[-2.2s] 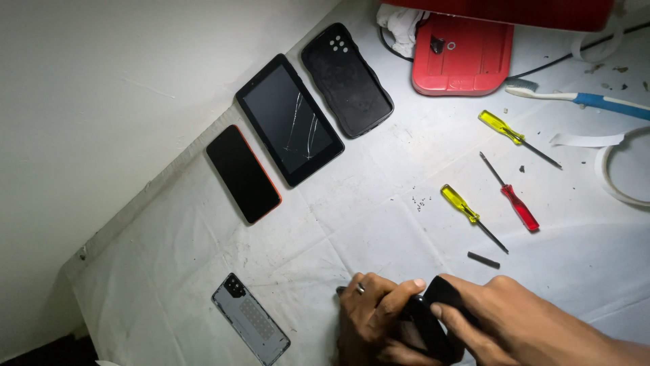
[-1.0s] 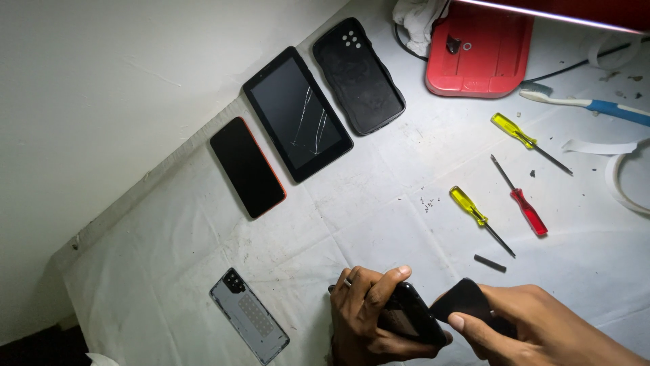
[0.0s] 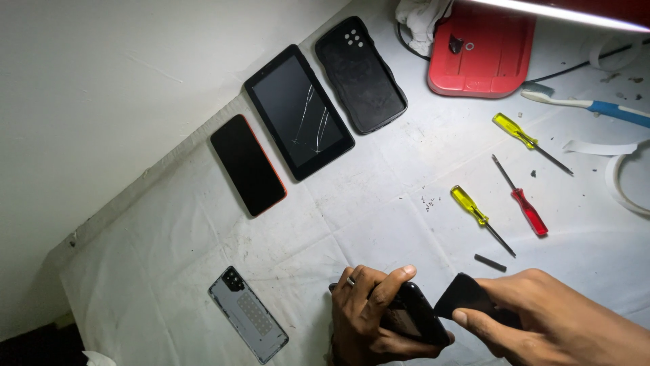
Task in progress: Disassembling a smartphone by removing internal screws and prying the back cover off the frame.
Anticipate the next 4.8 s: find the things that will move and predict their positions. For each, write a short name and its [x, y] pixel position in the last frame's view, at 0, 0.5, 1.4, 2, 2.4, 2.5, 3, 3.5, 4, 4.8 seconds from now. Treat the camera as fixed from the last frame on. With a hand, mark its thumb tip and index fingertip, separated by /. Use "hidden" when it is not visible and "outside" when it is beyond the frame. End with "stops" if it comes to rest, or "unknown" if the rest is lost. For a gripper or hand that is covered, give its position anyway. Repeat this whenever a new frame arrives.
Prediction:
black smartphone with exposed internals: [400, 313] [399, 311] [399, 313] [427, 328] [416, 324] [415, 325] [422, 328] [419, 313] [397, 321] [362, 284]
black triangular pry tool: [466, 299] [456, 294] [454, 299] [474, 280] [483, 307] [480, 308] [474, 299] [475, 294] [485, 307] [473, 335]
left hand: [456, 329]/[406, 268] [448, 324]/[408, 265] [438, 326]/[406, 270] [429, 292]/[436, 287] [469, 327]/[425, 279] [464, 327]/[426, 280] [451, 321]/[433, 281] [469, 332]/[424, 264] [444, 316]/[431, 325] [375, 296]/[380, 288]
right hand: [455, 317]/[496, 337] [446, 311]/[484, 326] [439, 311]/[472, 332] [455, 294]/[503, 323] [465, 323]/[508, 345] [464, 325]/[503, 345] [456, 314]/[506, 336] [447, 321]/[480, 323] [451, 333]/[452, 324] [461, 331]/[435, 340]

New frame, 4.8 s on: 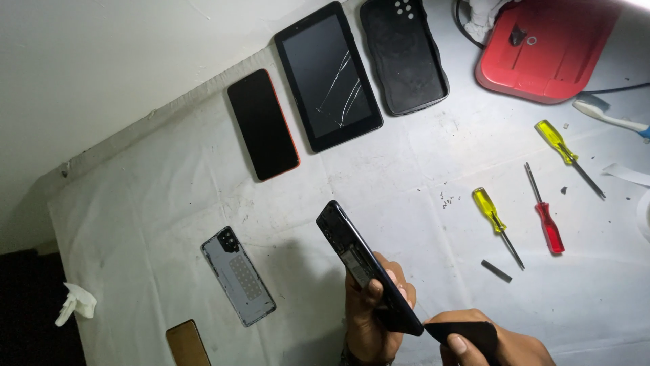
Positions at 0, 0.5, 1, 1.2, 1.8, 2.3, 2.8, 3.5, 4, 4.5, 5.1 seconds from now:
black smartphone with exposed internals: [367, 267] [361, 276] [373, 286] [368, 288] [383, 294] [393, 306] [367, 289] [384, 302] [384, 303] [384, 312] [377, 316]
black triangular pry tool: [468, 336] [462, 336] [453, 327] [448, 328] [449, 298] [446, 271] [440, 316] [438, 282] [444, 272] [459, 290] [447, 309]
left hand: [380, 281]/[384, 275] [377, 290]/[385, 286] [393, 299]/[393, 290] [392, 299]/[395, 299] [403, 308]/[403, 300] [418, 322]/[420, 292] [389, 301]/[393, 297] [408, 320]/[410, 321] [412, 321]/[409, 298] [411, 330]/[407, 318] [388, 298]/[372, 296]
right hand: [456, 330]/[427, 333] [449, 332]/[424, 349] [439, 335]/[446, 354] [435, 339]/[442, 353] [430, 309]/[444, 333] [432, 284]/[450, 307] [424, 324]/[417, 327] [423, 287]/[424, 311] [423, 277]/[415, 294] [435, 288]/[411, 301] [424, 305]/[405, 321]

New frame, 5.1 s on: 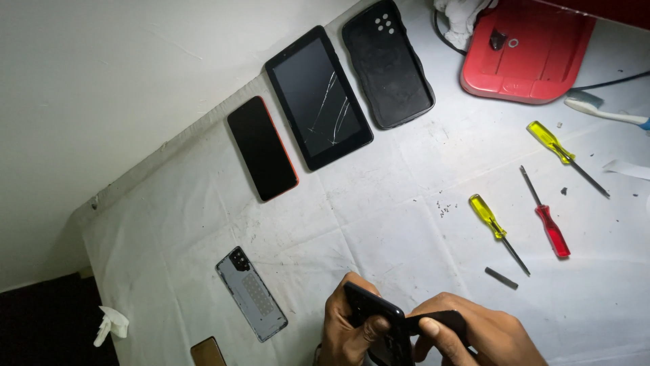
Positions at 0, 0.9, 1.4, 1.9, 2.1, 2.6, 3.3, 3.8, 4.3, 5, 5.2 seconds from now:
black smartphone with exposed internals: [380, 330] [382, 336] [384, 349] [381, 343] [380, 347] [379, 351] [390, 363] outside outside [409, 362] [413, 362]
black triangular pry tool: [446, 322] [463, 331] [467, 352] [472, 353] [472, 356] [475, 364] [478, 361] [483, 363] [478, 364] [459, 347] [456, 342]
left hand: [388, 313]/[376, 310] [399, 333]/[377, 322] [404, 361]/[384, 342] [401, 340]/[376, 333] [399, 344]/[376, 338] [396, 351]/[376, 346] outside/[403, 354] outside/[401, 361] outside/[407, 364] [409, 358]/[410, 351] [414, 355]/[402, 352]
right hand: [422, 319]/[406, 335] [438, 327]/[418, 341] [439, 355]/[430, 360] [443, 343]/[422, 347] [444, 349]/[424, 350] [452, 356]/outside [451, 361]/[439, 358] outside outside [439, 358]/[444, 357] [435, 350]/[445, 353]

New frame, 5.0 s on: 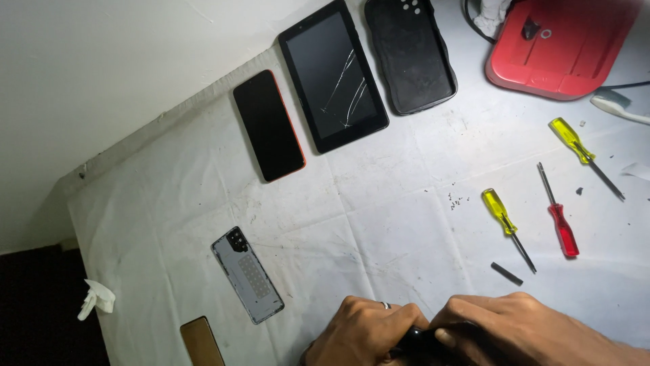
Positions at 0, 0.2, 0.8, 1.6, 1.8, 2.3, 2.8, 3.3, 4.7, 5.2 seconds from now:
black smartphone with exposed internals: [414, 347] [417, 347] [415, 319] [369, 291] [354, 280] [369, 278] [353, 283] [346, 295] hidden hidden
black triangular pry tool: [464, 334] [461, 330] [452, 308] [470, 321] [482, 320] [463, 330] [457, 325] [465, 339] hidden [467, 345]
left hand: [416, 343]/[415, 336] [418, 341]/[406, 337] [412, 332]/[425, 303] [382, 300]/[363, 273] [362, 281]/[357, 264] [370, 276]/[370, 261] [367, 282]/[364, 280] [365, 298]/[347, 290] unknown
right hand: [444, 345]/[448, 344] [440, 337]/[448, 340] [437, 321]/[435, 305] [445, 315]/[444, 298] [460, 312]/[446, 324] [440, 311]/[416, 313] [433, 306]/[416, 314] [439, 327]/[423, 324] [452, 347]/[445, 350] [432, 336]/[438, 349]

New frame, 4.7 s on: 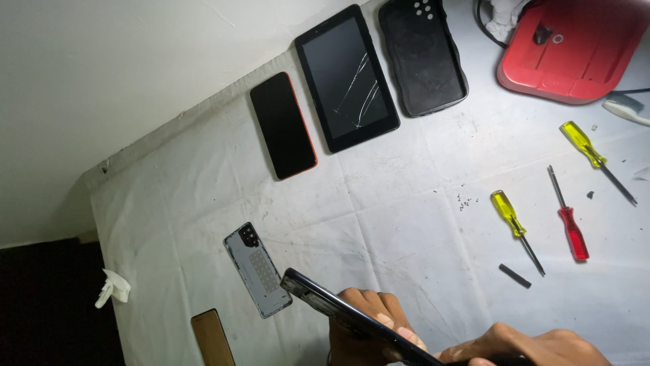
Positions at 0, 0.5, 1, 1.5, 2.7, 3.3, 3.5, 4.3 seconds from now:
black smartphone with exposed internals: hidden hidden hidden [403, 320] [393, 307] [394, 326] [420, 344] [417, 343]
black triangular pry tool: hidden [480, 355] [473, 325] [494, 293] [456, 317] [472, 315] [469, 319] [503, 359]
right hand: [463, 357]/[456, 360] [444, 345]/[449, 358] [439, 312]/[445, 326] [470, 284]/[452, 305] [427, 316]/[422, 323] [438, 314]/[429, 321] [432, 317]/[424, 329] [464, 359]/[457, 363]

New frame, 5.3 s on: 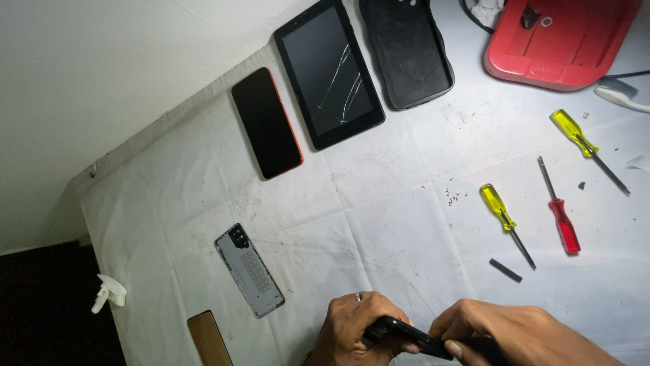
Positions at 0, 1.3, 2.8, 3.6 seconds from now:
black smartphone with exposed internals: [408, 339] [413, 326] [401, 341] [405, 335]
black triangular pry tool: [480, 349] [458, 304] [466, 305] [470, 311]
left hand: [423, 344]/[405, 324] [458, 335]/[408, 289] [402, 354]/[407, 296] [447, 345]/[413, 294]
right hand: [444, 344]/[443, 344] [429, 299]/[433, 319] [436, 306]/[446, 326] [442, 306]/[459, 321]

